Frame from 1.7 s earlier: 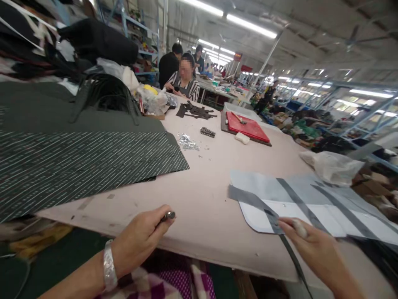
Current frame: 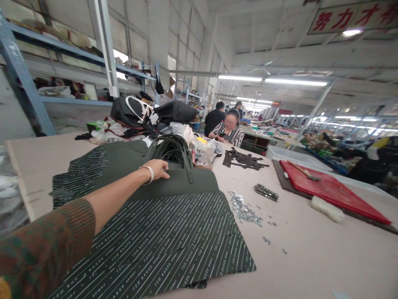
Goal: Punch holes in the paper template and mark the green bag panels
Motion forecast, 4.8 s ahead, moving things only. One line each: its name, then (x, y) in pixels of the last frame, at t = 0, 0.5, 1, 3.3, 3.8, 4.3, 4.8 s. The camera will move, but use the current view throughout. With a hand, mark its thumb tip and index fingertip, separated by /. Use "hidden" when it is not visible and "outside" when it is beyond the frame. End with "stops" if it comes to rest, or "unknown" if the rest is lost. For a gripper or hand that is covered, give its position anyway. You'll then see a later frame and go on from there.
white-handled hand tool: hidden hidden outside outside (291, 249) (294, 244) outside
green bag panel with white-grey backing: (152, 216) outside outside hidden hidden hidden outside
left hand: (171, 174)/(167, 171) (220, 267)/(210, 254) outside unknown

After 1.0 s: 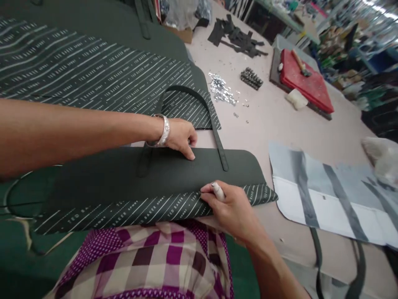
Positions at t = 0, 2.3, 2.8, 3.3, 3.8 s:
white-handled hand tool: (218, 192) (267, 159) (250, 120) (256, 113) (201, 153)
green bag panel with white-grey backing: (162, 189) hidden hidden hidden (120, 138)
right hand: (204, 195)/(201, 197) (265, 158)/(262, 165) (247, 125)/(250, 124) (249, 117)/(248, 123) (184, 153)/(182, 154)

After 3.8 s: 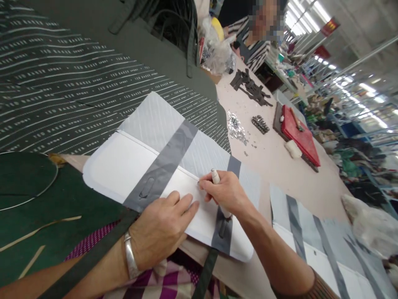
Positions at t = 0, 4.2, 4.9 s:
white-handled hand tool: (220, 189) (222, 177) (219, 189)
left hand: (185, 222)/(198, 207) (188, 197)/(197, 191) (189, 197)/(197, 190)
right hand: (203, 185)/(200, 185) (209, 176)/(208, 182) (249, 179)/(247, 178)

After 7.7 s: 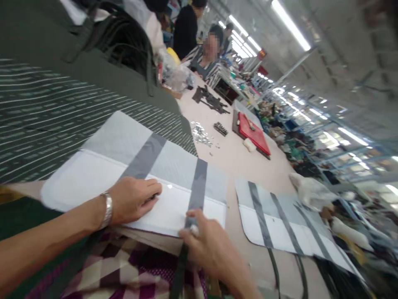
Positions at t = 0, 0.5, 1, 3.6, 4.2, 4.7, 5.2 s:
white-handled hand tool: (194, 230) (243, 258) hidden hidden hidden (251, 237) (199, 224)
green bag panel with white-grey backing: (146, 176) (175, 181) (268, 208) stops
green bag panel with white-grey backing: (75, 100) (75, 100) (75, 100) (106, 122) (90, 102) (166, 232) (153, 242)
strip of metal snap fasteners: hidden hidden (169, 222) hidden hidden (188, 167) (179, 179)
right hand: (181, 227)/(184, 214) (240, 262)/(228, 237) unknown

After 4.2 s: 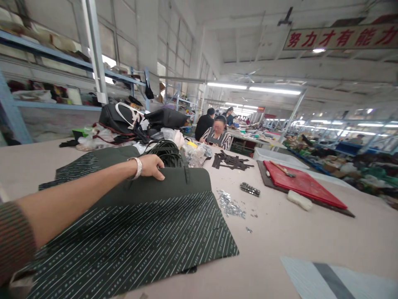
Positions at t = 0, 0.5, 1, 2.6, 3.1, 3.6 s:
white-handled hand tool: hidden outside outside outside (283, 257) (264, 223)
green bag panel with white-grey backing: (140, 218) outside outside hidden hidden (172, 287)
strip of metal snap fasteners: hidden (220, 271) (216, 291) hidden hidden hidden
left hand: (165, 180)/(161, 175) outside/(221, 294) outside unknown

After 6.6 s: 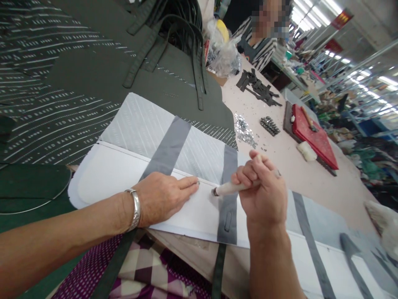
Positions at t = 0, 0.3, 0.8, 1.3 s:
white-handled hand tool: (239, 185) (220, 183) (219, 183) (217, 185)
green bag panel with white-grey backing: (177, 174) (171, 173) (168, 170) (171, 171)
right hand: (251, 158)/(247, 158) (253, 164)/(248, 167) (252, 164)/(246, 167) (258, 164)/(248, 165)

